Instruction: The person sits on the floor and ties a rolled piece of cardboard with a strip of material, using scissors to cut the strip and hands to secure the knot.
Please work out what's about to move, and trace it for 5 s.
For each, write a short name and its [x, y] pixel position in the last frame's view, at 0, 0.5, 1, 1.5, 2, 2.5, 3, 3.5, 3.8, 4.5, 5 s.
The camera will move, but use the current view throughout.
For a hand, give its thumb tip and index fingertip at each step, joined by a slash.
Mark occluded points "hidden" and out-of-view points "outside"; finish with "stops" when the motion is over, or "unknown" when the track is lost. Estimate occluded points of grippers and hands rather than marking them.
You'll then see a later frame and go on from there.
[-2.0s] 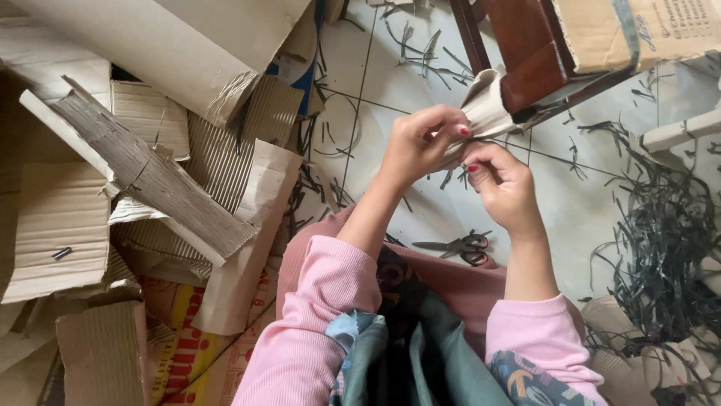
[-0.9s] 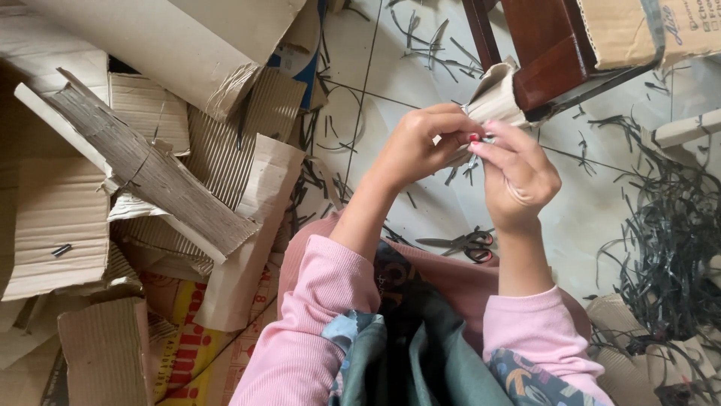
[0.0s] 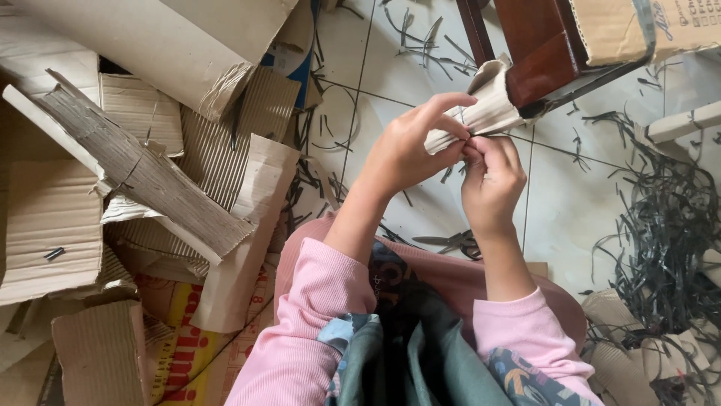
black and red scissors: [457, 242] [457, 242] [457, 242] [457, 242] [460, 244] [452, 222] [452, 220] [509, 222] [491, 251] [461, 187] [467, 186]
left hand: [461, 146]/[471, 100] [447, 115]/[444, 122] [428, 92]/[429, 102] [465, 156]/[450, 156] [464, 159]/[456, 146] [464, 160]/[457, 150] [453, 152]/[451, 154] [443, 148]/[448, 155] [434, 148]/[441, 156] [432, 142]/[443, 155] [432, 148]/[438, 166]
right hand: [470, 141]/[468, 145] [473, 145]/[483, 136] [486, 152]/[504, 171] [458, 184]/[471, 186] [474, 249]/[477, 247] [470, 232]/[464, 222] [459, 230]/[463, 224] [505, 232]/[508, 243] [496, 284]/[476, 257] [487, 219]/[455, 216] [512, 214]/[465, 230]

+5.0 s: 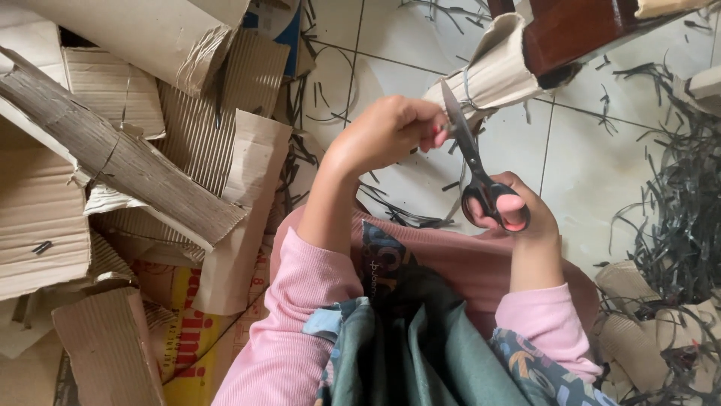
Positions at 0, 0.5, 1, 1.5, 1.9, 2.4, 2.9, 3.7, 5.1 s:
black and red scissors: [475, 167] [505, 199] [428, 174] stops
rolled corrugated cardboard: [479, 86] [466, 99] [451, 106] [453, 106] [460, 102] [465, 99] [472, 95] [465, 97] [465, 97]
thin gray tying strip: [460, 192] [460, 192] [479, 181] [473, 178] [529, 164] [545, 156] [538, 145] [435, 87] [439, 167]
left hand: [434, 127]/[440, 149] [409, 152]/[419, 136] [408, 161]/[407, 142] [402, 159]/[400, 142] [403, 149]/[399, 125] [465, 117]/[434, 89] [464, 122]/[439, 93] [413, 71]/[416, 62] [441, 152]/[441, 143]
right hand: [524, 206]/[471, 218] [501, 215]/[508, 218] [452, 187]/[450, 191] [457, 188]/[459, 192] [518, 160]/[521, 162] [525, 157]/[537, 157] [524, 118]/[531, 122] [496, 117]/[498, 133] [441, 175]/[444, 175]

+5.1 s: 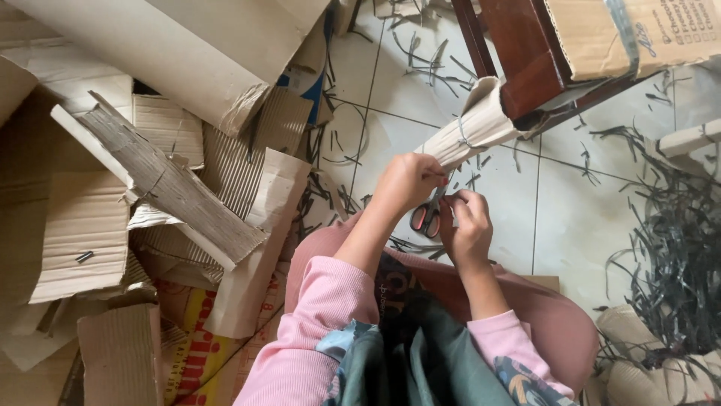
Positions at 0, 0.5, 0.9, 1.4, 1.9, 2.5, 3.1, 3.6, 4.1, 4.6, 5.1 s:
thin gray tying strip: [442, 186] [448, 181] [448, 170] [448, 171] [442, 168] [439, 167] [433, 163] [431, 162] [428, 161] [434, 167] [436, 161]
left hand: [443, 182]/[442, 174] [445, 181]/[453, 183] [444, 180]/[448, 184] [443, 183]/[444, 183] [441, 180]/[437, 163] [434, 181]/[441, 144] [429, 188]/[436, 181] [427, 190]/[434, 180] [415, 150]/[423, 157] [417, 145]/[425, 141] [420, 142]/[428, 145]
right hand: [442, 200]/[446, 201] [449, 184]/[451, 186] [449, 177]/[452, 174] [449, 177]/[456, 173] [443, 182]/[444, 189] [446, 165]/[450, 169] [435, 174]/[436, 176] [432, 172]/[433, 171] [448, 186]/[446, 184] [453, 185]/[449, 185] [451, 191]/[448, 192]

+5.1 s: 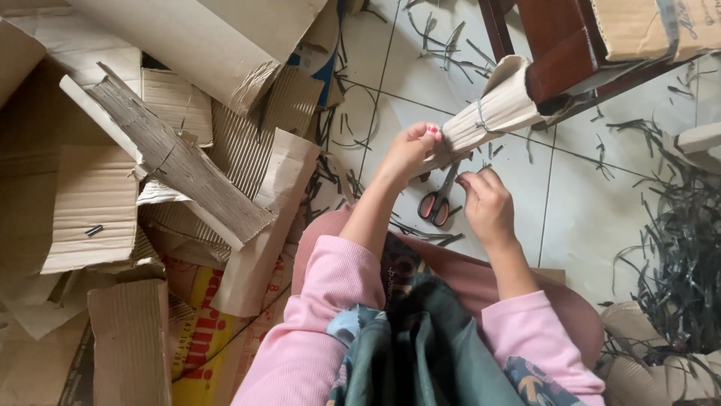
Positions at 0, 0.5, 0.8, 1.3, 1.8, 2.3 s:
left hand: [433, 129]/[441, 132] [447, 153]/[454, 147] [446, 153]/[453, 146] [445, 153]/[449, 150] [445, 151]/[446, 150] [445, 154]/[443, 119]
right hand: [464, 179]/[460, 181] [450, 178]/[450, 178] [452, 174]/[451, 173] [446, 160]/[447, 154] [452, 156]/[446, 158] [456, 155]/[449, 155]

